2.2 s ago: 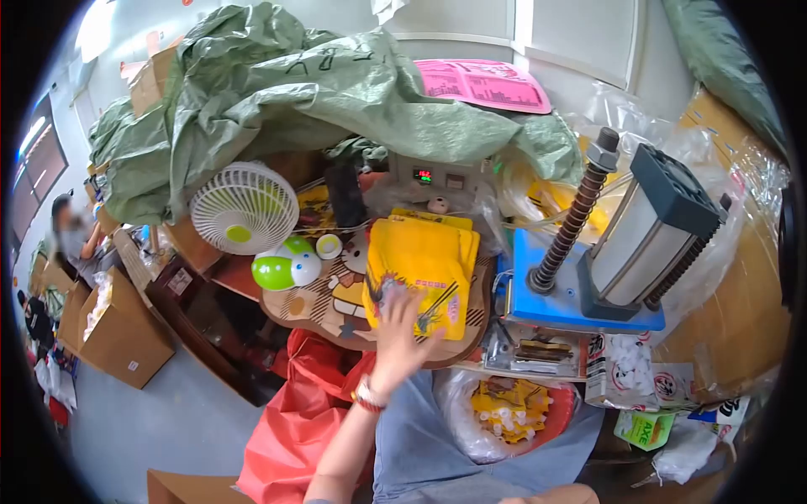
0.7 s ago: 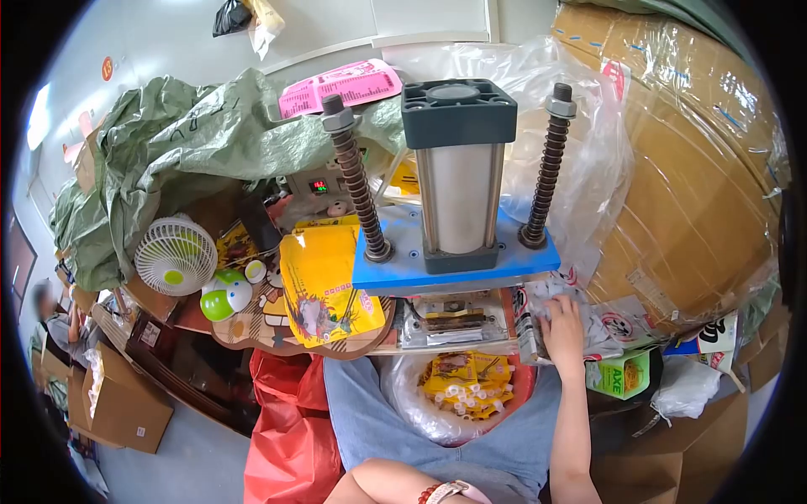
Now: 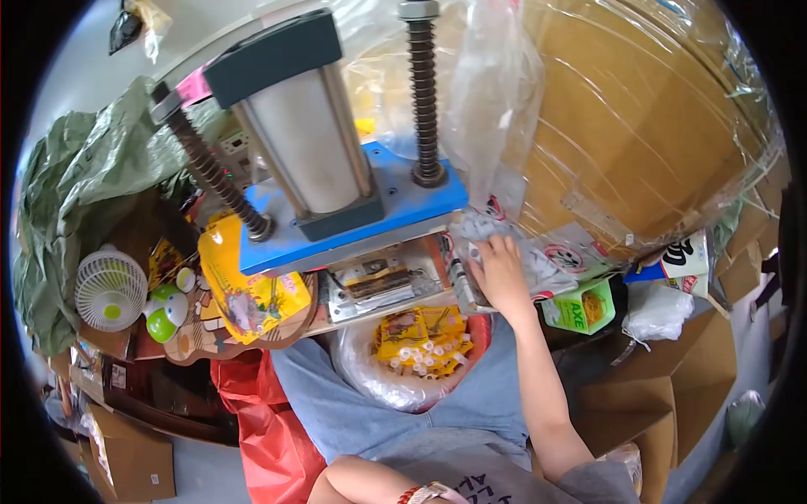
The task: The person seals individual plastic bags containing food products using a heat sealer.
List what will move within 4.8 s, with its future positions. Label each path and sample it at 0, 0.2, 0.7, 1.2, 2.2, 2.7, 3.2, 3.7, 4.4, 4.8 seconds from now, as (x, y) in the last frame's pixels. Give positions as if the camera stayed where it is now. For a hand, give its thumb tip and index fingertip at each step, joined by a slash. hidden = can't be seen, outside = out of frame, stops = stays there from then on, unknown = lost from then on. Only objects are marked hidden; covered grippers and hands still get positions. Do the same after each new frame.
yellow printed pouch: (250, 287) (250, 287) (250, 287) (250, 287) (257, 300) (318, 352) (383, 320) (381, 306) (381, 306) hidden
yellow printed pouch: hidden hidden hidden hidden hidden (244, 283) (244, 283) (239, 279) (364, 369) (381, 306)
white plastic spout: hidden hidden hidden hidden (451, 366) (382, 365) (375, 276) hidden hidden hidden
white plastic spout: hidden hidden hidden hidden hidden hidden hidden (493, 298) (405, 365) (397, 339)
left hand: (446, 395)/(500, 408) (451, 390)/(504, 404) (452, 386)/(512, 409) (490, 498)/outside (314, 341)/(296, 313) (331, 390)/(338, 373) (374, 322)/(381, 322) (307, 329)/(280, 297) (389, 387)/(383, 370) (370, 301)/(375, 296)
right hand: (475, 263)/(477, 245) (474, 256)/(477, 241) (439, 334)/(439, 321) (464, 296)/(465, 287) (445, 380)/(440, 361) (408, 377)/(391, 357) (487, 303)/(505, 262) (487, 312)/(489, 296) (399, 392)/(389, 345) (423, 406)/(411, 394)

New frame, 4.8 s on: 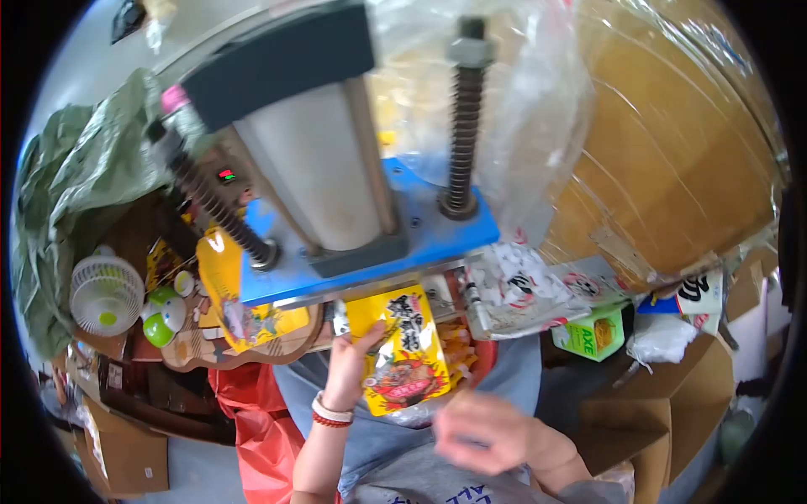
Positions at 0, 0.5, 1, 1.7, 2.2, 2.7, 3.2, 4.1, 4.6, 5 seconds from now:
yellow printed pouch: (246, 300) (244, 295) (316, 364) (403, 369) (387, 338) (387, 338) hidden hidden hidden hidden
yellow printed pouch: hidden hidden (241, 296) (241, 296) (238, 290) (327, 386) (388, 352) (388, 330) hidden hidden
yellow printed pouch: hidden hidden hidden hidden hidden (237, 289) (237, 289) (318, 369) (394, 349) (396, 347)
white plastic spout: (411, 377) (402, 343) (394, 309) hidden hidden hidden hidden hidden hidden hidden
white plastic spout: hidden hidden (521, 347) (393, 314) hidden hidden hidden hidden hidden hidden
white plastic spout: hidden hidden hidden hidden (502, 304) (391, 402) (382, 295) hidden hidden hidden
left hand: (380, 326)/(384, 319) (299, 328)/(267, 303) (306, 380)/(299, 375) (391, 364)/(394, 362) (308, 328)/(276, 303) (332, 423)/(343, 410) (371, 333)/(379, 332) (319, 408)/(333, 390) (372, 328)/(379, 325) (292, 325)/(259, 301)
right hand: (438, 450)/(427, 440) (478, 404)/(474, 391) (505, 356)/(523, 330) (487, 337)/(500, 304) (501, 317)/(509, 301) (414, 419)/(398, 407) (503, 297)/(504, 283) (406, 404)/(384, 389) (495, 283)/(499, 258) (504, 299)/(500, 276)

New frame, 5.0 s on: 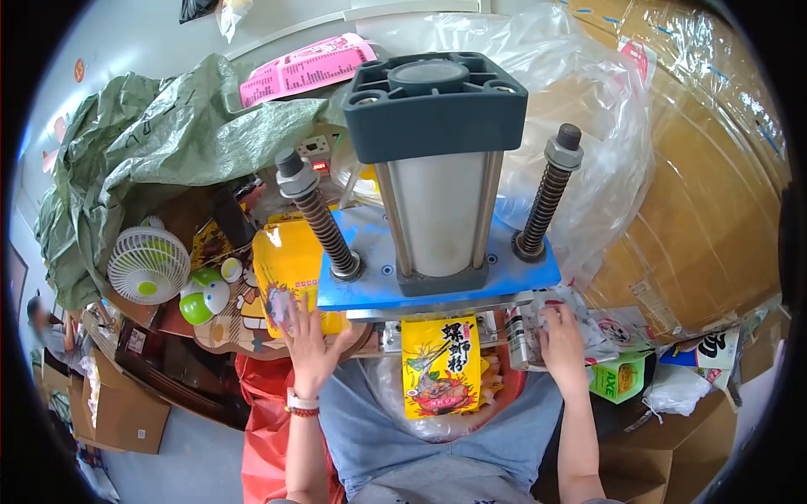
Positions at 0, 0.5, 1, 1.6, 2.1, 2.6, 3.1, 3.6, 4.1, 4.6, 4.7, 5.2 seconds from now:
yellow printed pouch: (293, 277) (325, 401) outside (419, 497) (457, 419) (451, 367) (455, 357) (455, 357) hidden hidden hidden hidden
yellow printed pouch: hidden (294, 285) (294, 285) (294, 285) (294, 285) (294, 285) (340, 344) (431, 411) (446, 361) (446, 352) (446, 352) hidden
yellow printed pouch: hidden hidden hidden hidden hidden hidden (295, 275) (295, 275) (295, 275) (339, 346) (355, 360) (442, 377)
white plastic spout: hidden (531, 380) (423, 460) (438, 407) (436, 352) hidden hidden hidden hidden hidden hidden hidden
white plastic spout: hidden hidden hidden hidden hidden hidden (459, 412) (452, 426) hidden hidden hidden hidden
white plastic spout: hidden hidden hidden hidden hidden hidden hidden hidden hidden (501, 394) (457, 394) (441, 323)
left hand: (343, 330)/(315, 303) (350, 409)/(356, 392) (389, 467)/(392, 452) (418, 452)/(414, 439) (426, 395)/(431, 394) (428, 345)/(433, 343) (346, 365)/(343, 348) (423, 432)/(428, 416) (428, 330)/(433, 329) (336, 373)/(336, 362) (346, 389)/(352, 379) (422, 358)/(428, 361)
right hand: (545, 334)/(545, 313) (531, 392)/(539, 377) (436, 463)/(427, 457) (543, 380)/(541, 367) (548, 324)/(553, 304) (539, 324)/(544, 305) (453, 421)/(459, 397) (440, 447)/(442, 409) (538, 353)/(543, 346) (481, 409)/(500, 386) (451, 409)/(461, 384) (509, 355)/(513, 334)

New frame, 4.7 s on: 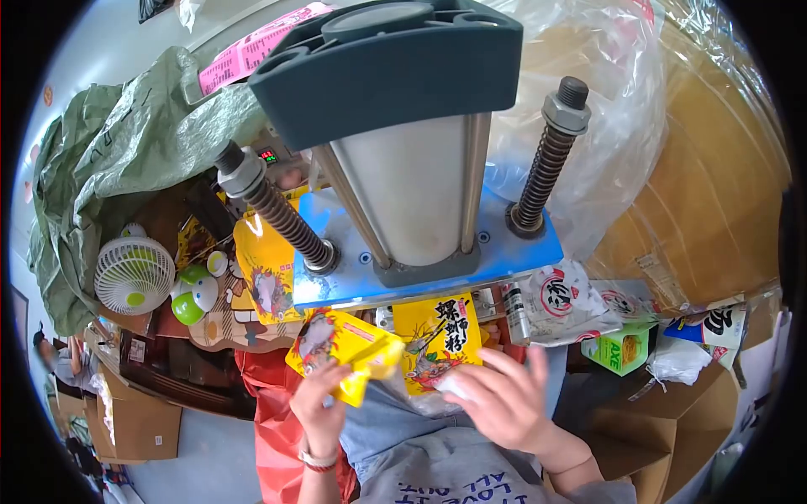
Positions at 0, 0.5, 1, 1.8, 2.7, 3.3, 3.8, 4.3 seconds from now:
yellow printed pouch: (343, 355) (438, 362) (445, 351) (445, 351) hidden hidden hidden hidden
yellow printed pouch: (269, 271) (269, 271) (268, 263) (436, 408) (436, 352) (436, 353) (436, 353) hidden
yellow printed pouch: hidden hidden hidden (271, 267) (271, 267) (313, 326) (414, 408) (433, 353)
white plastic spout: (454, 386) (434, 302) hidden hidden hidden hidden hidden hidden
white plastic spout: hidden hidden (549, 300) (454, 395) hidden hidden hidden hidden
white plastic spout: hidden hidden hidden hidden hidden (539, 335) (448, 385) hidden
left hand: (340, 382)/(344, 371) (417, 342)/(423, 344) (321, 314)/(299, 293) (429, 408)/(432, 392) (423, 329)/(429, 321) (326, 353)/(322, 343) (416, 406)/(414, 398) (416, 332)/(420, 330)
right hand: (449, 400)/(457, 376) (509, 341)/(511, 318) (546, 310)/(550, 292) (466, 413)/(457, 394) (546, 284)/(550, 263) (533, 345)/(544, 326) (449, 402)/(446, 360) (533, 300)/(543, 281)

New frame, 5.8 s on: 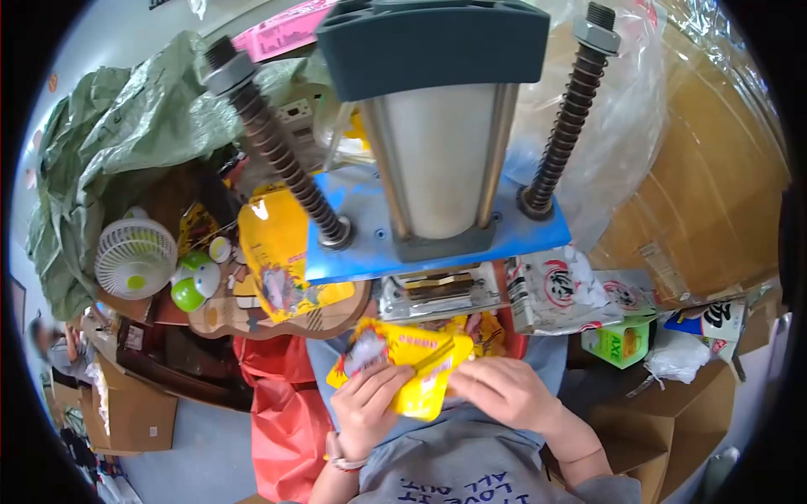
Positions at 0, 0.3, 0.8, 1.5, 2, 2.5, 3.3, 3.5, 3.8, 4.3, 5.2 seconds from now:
yellow printed pouch: (401, 365) (450, 350) (461, 333) (461, 333) (461, 333) hidden hidden hidden hidden hidden hidden
yellow printed pouch: (284, 258) (284, 258) (284, 258) (307, 284) (339, 304) (436, 385) (449, 330) (449, 330) (449, 330) hidden hidden
yellow printed pouch: hidden hidden hidden hidden hidden (297, 261) (299, 278) (337, 321) (371, 361) (436, 402) (449, 332)
yellow printed pouch: hidden hidden hidden hidden hidden hidden hidden (287, 259) (287, 259) (287, 259) (300, 285)
white plastic spout: (456, 378) (449, 309) hidden hidden hidden hidden hidden hidden hidden hidden hidden
white plastic spout: hidden hidden hidden hidden (529, 337) (463, 382) (449, 321) (446, 306) (440, 284) hidden hidden
white plastic spout: hidden hidden hidden hidden hidden hidden hidden hidden (568, 312) (471, 412) (454, 334)
left hand: (396, 391)/(407, 371) (439, 352)/(440, 349) (372, 294)/(350, 276) (360, 334)/(329, 287) (338, 349)/(339, 335) (431, 392)/(433, 380) (357, 336)/(342, 300) (334, 348)/(339, 331) (360, 383)/(366, 368) (419, 415)/(423, 402) (347, 338)/(332, 310)
right hand: (460, 395)/(454, 378) (483, 358)/(502, 307) (535, 272)/(537, 255) (551, 275)/(567, 273) (527, 361)/(544, 322) (469, 397)/(465, 358) (562, 295)/(566, 268) (551, 293)/(553, 270) (555, 316)/(561, 299) (467, 442)/(451, 407) (548, 340)/(559, 317)

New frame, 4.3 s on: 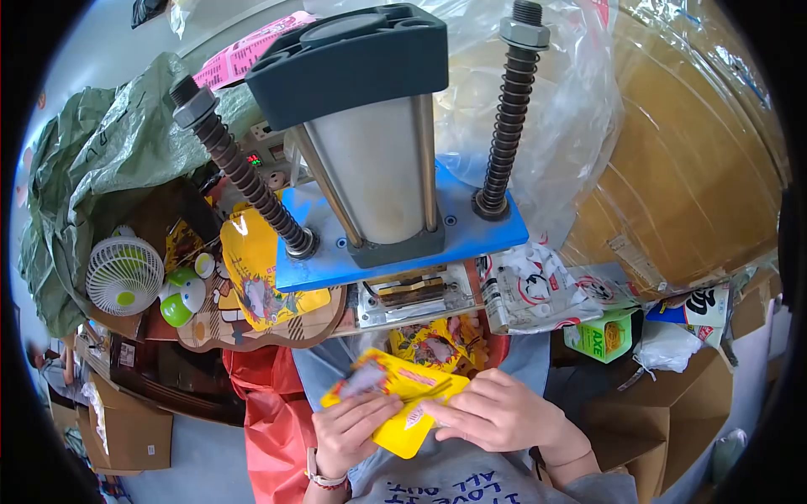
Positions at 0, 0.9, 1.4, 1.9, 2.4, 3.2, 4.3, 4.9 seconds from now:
yellow printed pouch: (393, 397) (413, 333) (413, 333) hidden hidden hidden hidden hidden
yellow printed pouch: (265, 275) (278, 295) (372, 413) (414, 345) (411, 338) hidden hidden hidden
yellow printed pouch: hidden hidden (258, 269) (258, 269) (292, 318) (418, 341) (423, 357) hidden
yellow printed pouch: hidden hidden hidden hidden (259, 262) (259, 262) (396, 408) (417, 335)
white plastic spout: (436, 409) (415, 335) (404, 294) hidden hidden hidden hidden hidden
white plastic spout: hidden (528, 328) (414, 434) hidden hidden hidden hidden hidden
white plastic spout: hidden hidden hidden hidden (522, 341) hidden (421, 336) hidden
left hand: (395, 416)/(396, 403) (328, 346)/(311, 320) (362, 416)/(369, 403) (399, 313)/(403, 310) (320, 347)/(309, 329) (398, 318)/(404, 316) (393, 425)/(395, 409) (360, 306)/(356, 297)
right hand: (440, 440)/(418, 406) (518, 338)/(529, 315) (420, 438)/(405, 416) (519, 301)/(526, 287) (514, 352)/(524, 333) (521, 303)/(530, 275) (421, 450)/(412, 413) (510, 326)/(516, 320)

